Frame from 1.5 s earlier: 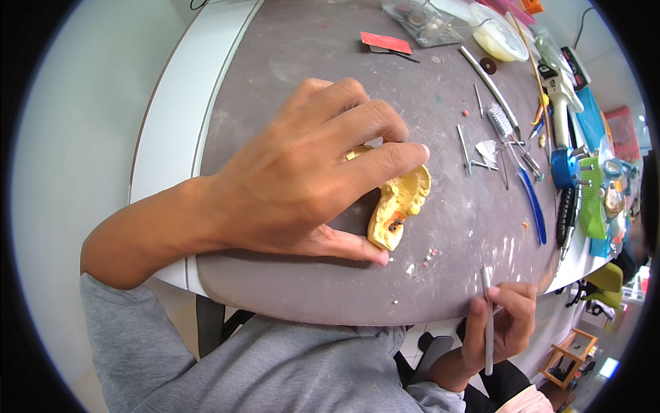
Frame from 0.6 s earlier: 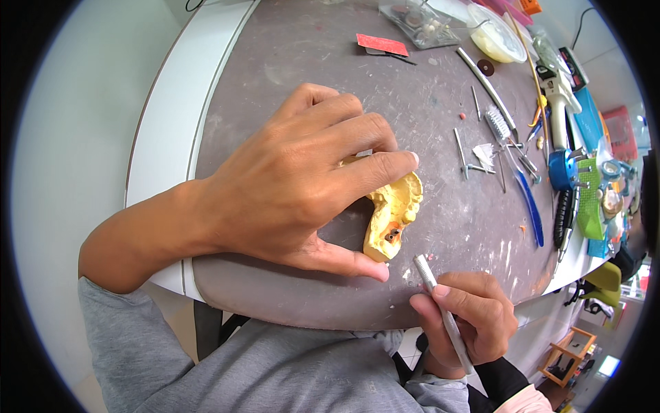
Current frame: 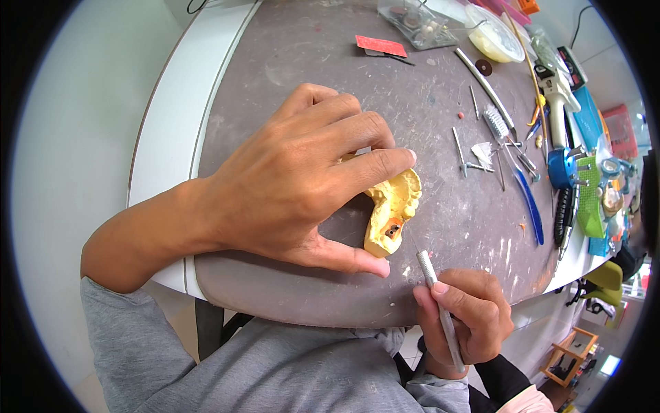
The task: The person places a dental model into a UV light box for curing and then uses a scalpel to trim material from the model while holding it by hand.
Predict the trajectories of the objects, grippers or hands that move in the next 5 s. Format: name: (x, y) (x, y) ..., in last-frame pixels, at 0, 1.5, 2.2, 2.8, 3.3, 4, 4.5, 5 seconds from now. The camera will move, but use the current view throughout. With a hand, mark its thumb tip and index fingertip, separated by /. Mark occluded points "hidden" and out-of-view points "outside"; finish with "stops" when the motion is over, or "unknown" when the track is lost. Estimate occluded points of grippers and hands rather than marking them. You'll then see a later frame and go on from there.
yellow dental model: (393, 204) (381, 214) (382, 216) (382, 216) (384, 217) (378, 215) (387, 145) (356, 120)
silver-handled scalpel: (440, 301) (430, 306) (427, 308) (429, 303) (430, 305) (434, 309) (460, 312) (430, 338)
left hand: (365, 261)/(411, 157) (362, 264)/(397, 188) (360, 262)/(398, 186) (364, 268)/(397, 187) (364, 270)/(399, 186) (365, 268)/(393, 185) (359, 187)/(407, 105) (388, 303)/(407, 285)
right hand: (409, 286)/(437, 286) (396, 311)/(429, 301) (395, 308)/(426, 300) (397, 306)/(429, 298) (398, 307)/(430, 299) (403, 308)/(436, 303) (427, 309)/(463, 304) (404, 332)/(426, 325)

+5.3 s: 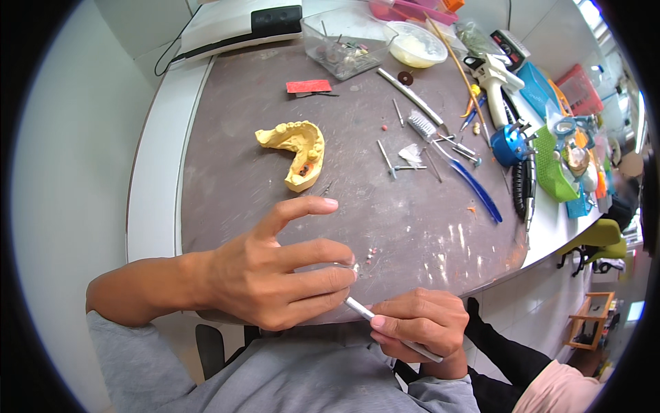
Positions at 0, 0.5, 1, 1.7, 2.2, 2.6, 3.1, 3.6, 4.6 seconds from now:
silver-handled scalpel: (382, 324) (386, 327) (502, 216) (428, 192) (400, 245) (398, 242) (395, 247) (402, 252) (467, 149)
left hand: (325, 296)/(333, 292) (323, 298)/(328, 294) (314, 138)/(312, 129) (347, 180)/(357, 145) (329, 218)/(324, 213) (299, 220)/(290, 217) (310, 230)/(305, 220) (303, 210)/(307, 203) (315, 198)/(299, 91)
right hand: (367, 327)/(373, 321) (374, 326)/(380, 327) (501, 224)/(491, 199) (391, 190)/(398, 169) (375, 249)/(358, 217) (376, 246)/(368, 229) (370, 249)/(361, 227) (374, 256)/(365, 230) (430, 160)/(435, 129)

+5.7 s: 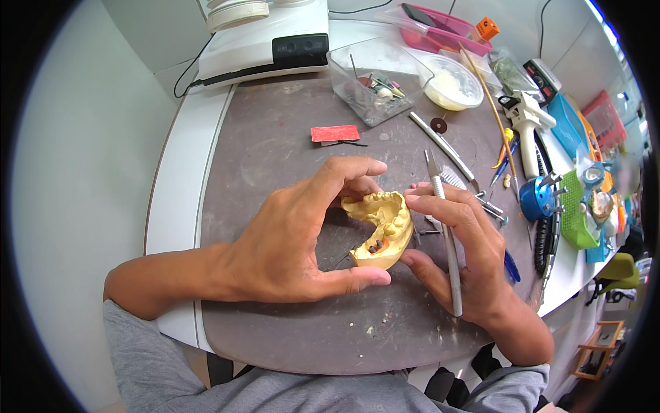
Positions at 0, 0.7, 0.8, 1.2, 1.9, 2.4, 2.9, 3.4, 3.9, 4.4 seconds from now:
yellow dental model: (386, 223) (359, 186) (359, 185) (356, 185) (345, 176) (348, 175) (351, 175) (345, 174) stops
silver-handled scalpel: (447, 229) (435, 242) (430, 249) (421, 260) (413, 269) (532, 195) (514, 195) (418, 278) (400, 298) (398, 296)
left hand: (376, 285)/(380, 163) (344, 229)/(368, 149) (344, 227)/(368, 150) (338, 216)/(369, 152) (310, 201)/(366, 142) (322, 204)/(368, 145) (329, 208)/(370, 150) (328, 204)/(370, 144) (321, 197)/(365, 137) (321, 198)/(366, 136)
right hand: (404, 255)/(413, 201) (402, 256)/(405, 215) (399, 259)/(401, 224) (394, 264)/(396, 241) (396, 273)/(392, 250) (518, 182)/(527, 176) (519, 185)/(517, 175) (411, 282)/(414, 268) (396, 310)/(398, 290) (395, 311)/(395, 289)

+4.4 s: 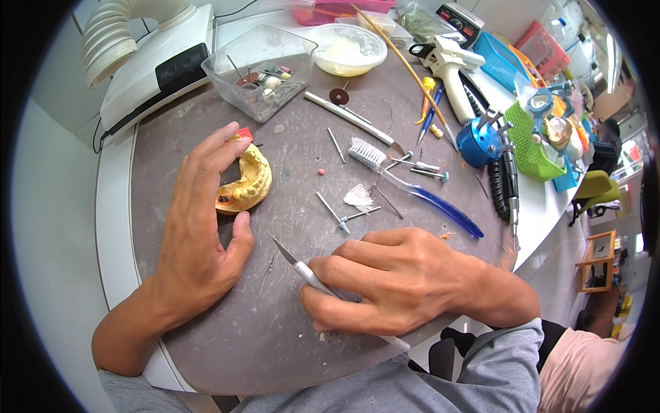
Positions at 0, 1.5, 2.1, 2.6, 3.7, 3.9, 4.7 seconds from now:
yellow dental model: (247, 182) (255, 187) (256, 192) (274, 200) (306, 236) (306, 236) (306, 214)
silver-handled scalpel: (336, 296) (341, 298) (343, 298) (381, 297) (358, 224) (360, 225) (368, 219)
left hand: (231, 215)/(247, 138) (254, 223)/(228, 124) (261, 227)/(226, 126) (279, 245)/(240, 125) (308, 285)/(264, 172) (309, 285)/(271, 177) (299, 282)/(268, 194)
right hand: (340, 311)/(328, 291) (323, 325)/(332, 295) (325, 330)/(331, 295) (379, 395)/(340, 296) (325, 265)/(312, 188) (324, 265)/(312, 190) (317, 255)/(335, 182)

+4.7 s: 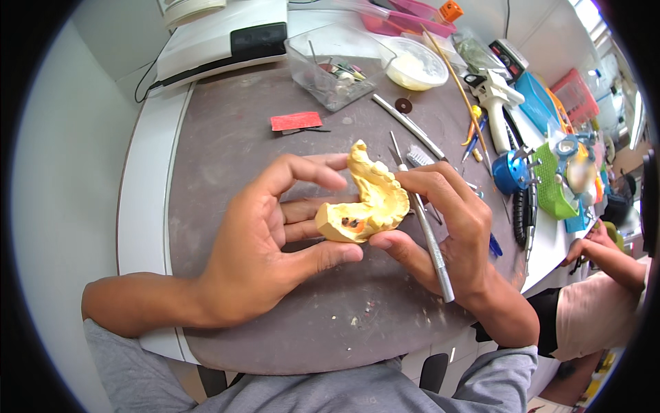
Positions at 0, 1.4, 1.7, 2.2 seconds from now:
silver-handled scalpel: (423, 217) (467, 239) (426, 273) (420, 270)
left hand: (354, 262)/(342, 176) (350, 245)/(353, 192) (346, 242)/(347, 189) (344, 242)/(345, 187)
right hand: (370, 241)/(399, 179) (436, 224)/(457, 190) (398, 272)/(406, 259) (390, 275)/(389, 253)

